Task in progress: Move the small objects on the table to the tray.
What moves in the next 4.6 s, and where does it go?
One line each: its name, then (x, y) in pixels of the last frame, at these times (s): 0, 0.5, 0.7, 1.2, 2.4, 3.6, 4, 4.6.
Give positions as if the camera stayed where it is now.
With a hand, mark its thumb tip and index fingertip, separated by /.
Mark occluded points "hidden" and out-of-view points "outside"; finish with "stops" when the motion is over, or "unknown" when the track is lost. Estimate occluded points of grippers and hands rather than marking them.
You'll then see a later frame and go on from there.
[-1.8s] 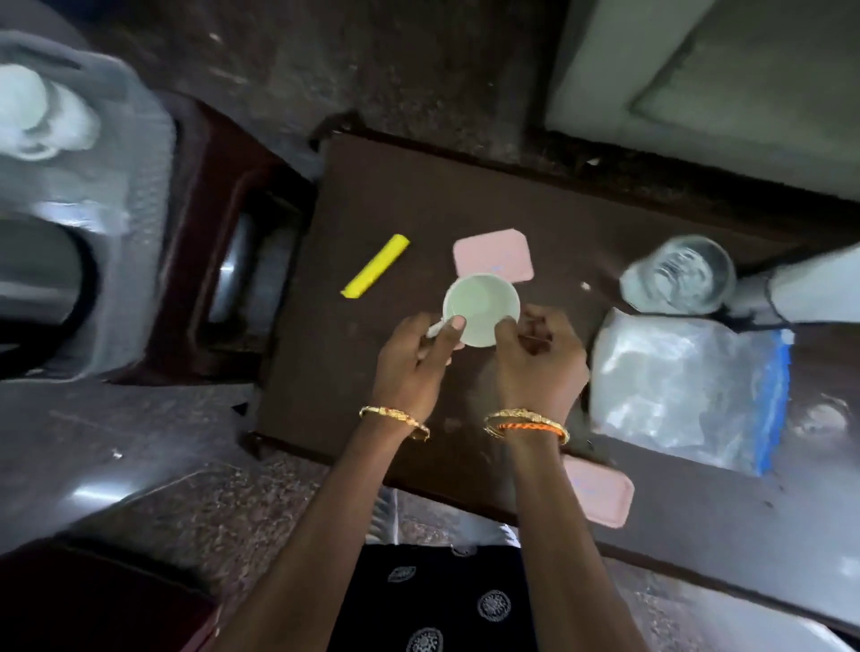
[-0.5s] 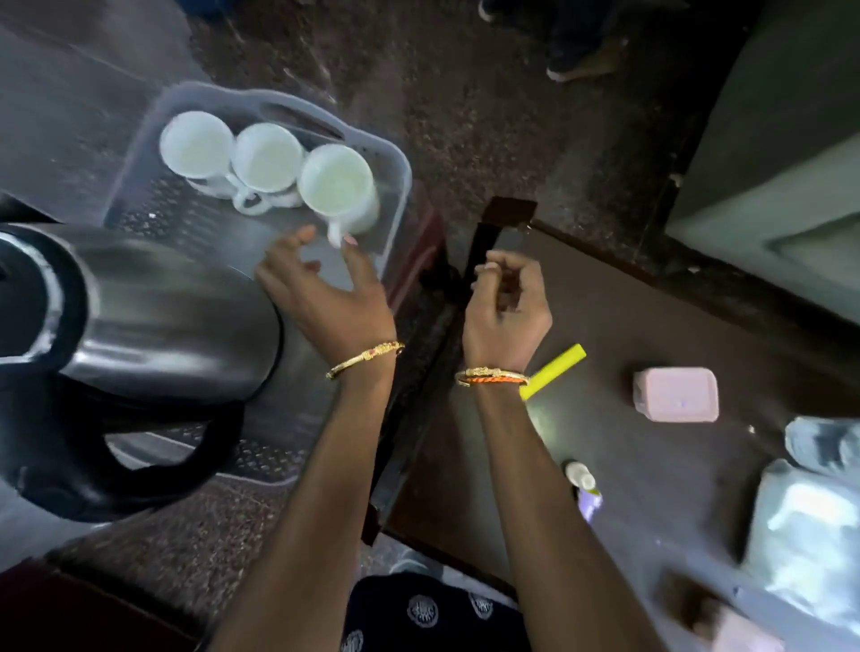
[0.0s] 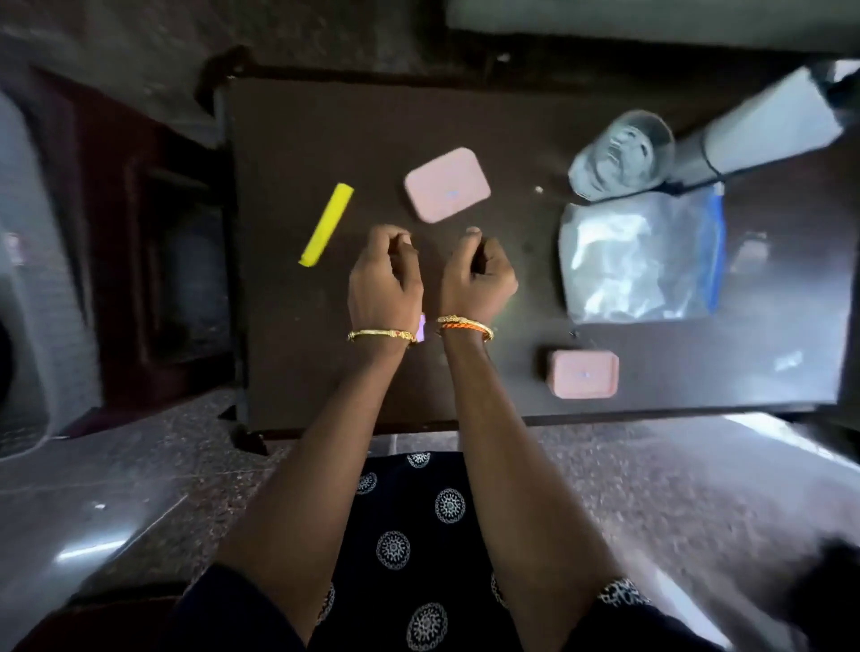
clear zip bag with blue seal: (641, 255) (612, 252) (610, 254) (627, 261) (346, 306) outside outside outside
left hand: (401, 236)/(404, 236) (659, 245)/(653, 207) (665, 233)/(658, 191) (694, 221)/(684, 233) (233, 262)/(226, 286) outside outside (413, 331)/(390, 313)
right hand: (481, 231)/(461, 258) (677, 308)/(664, 329) (678, 318)/(685, 318) (684, 312)/(696, 318) (348, 305)/(359, 271) outside outside (478, 312)/(479, 309)

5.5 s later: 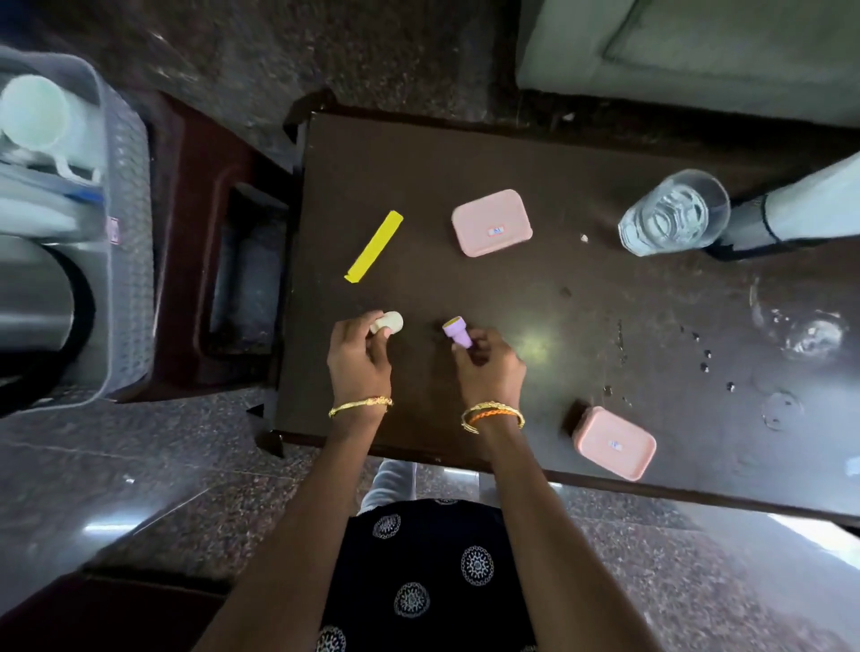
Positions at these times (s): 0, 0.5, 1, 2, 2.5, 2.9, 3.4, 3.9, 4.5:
small cream cap-shaped piece: (388, 323) (10, 264) (98, 240) (100, 217) stops
small purple cap-shaped piece: (457, 331) (37, 209) (117, 200) (100, 190) stops
small pink lidded box: (492, 223) (492, 223) (492, 223) (492, 223) (522, 217) (546, 213) (575, 207) (529, 320) (440, 355)
small pink lidded box: (615, 442) (615, 442) (615, 442) (615, 442) (615, 442) (615, 442) (615, 442) (615, 442) (523, 360)
left hand: (381, 330)/(381, 313) (6, 271)/outside (97, 245)/(91, 235) (271, 258)/(264, 238) (374, 276)/(361, 253) (452, 240)/(449, 241) (543, 204)/(531, 185) (532, 315)/(511, 305) (425, 357)/(410, 342)
right hand: (457, 346)/(464, 340) (53, 213)/(55, 194) (102, 172)/(110, 150) (351, 241)/(355, 248) unknown

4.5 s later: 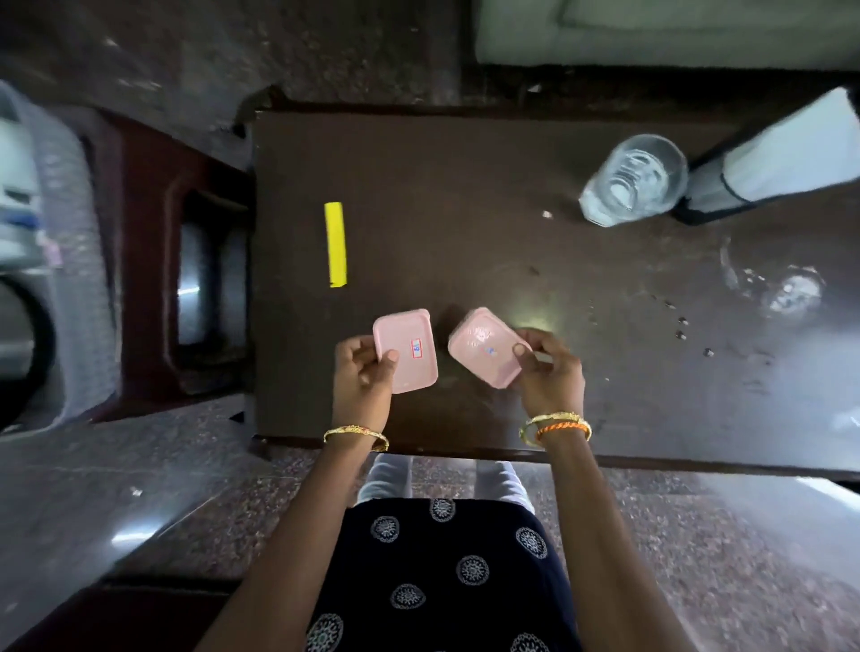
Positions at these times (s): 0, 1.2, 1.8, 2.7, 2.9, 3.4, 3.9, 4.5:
small pink lidded box: (404, 350) outside outside (14, 310) outside outside stops
small pink lidded box: (488, 347) outside hidden hidden hidden hidden hidden hidden
yellow stick-shaped clip: (336, 243) (336, 243) (336, 243) (303, 232) (301, 239) (192, 231) outside outside
left hand: (392, 353)/(376, 339) outside outside (7, 329)/(32, 356) outside (11, 312)/outside (45, 327)/outside (52, 329)/(11, 303)
right hand: (520, 349)/(513, 333) (2, 300)/(40, 285) (66, 269)/(77, 304) (290, 267)/(318, 254) (313, 277)/(318, 274) (255, 253)/(260, 239) outside outside

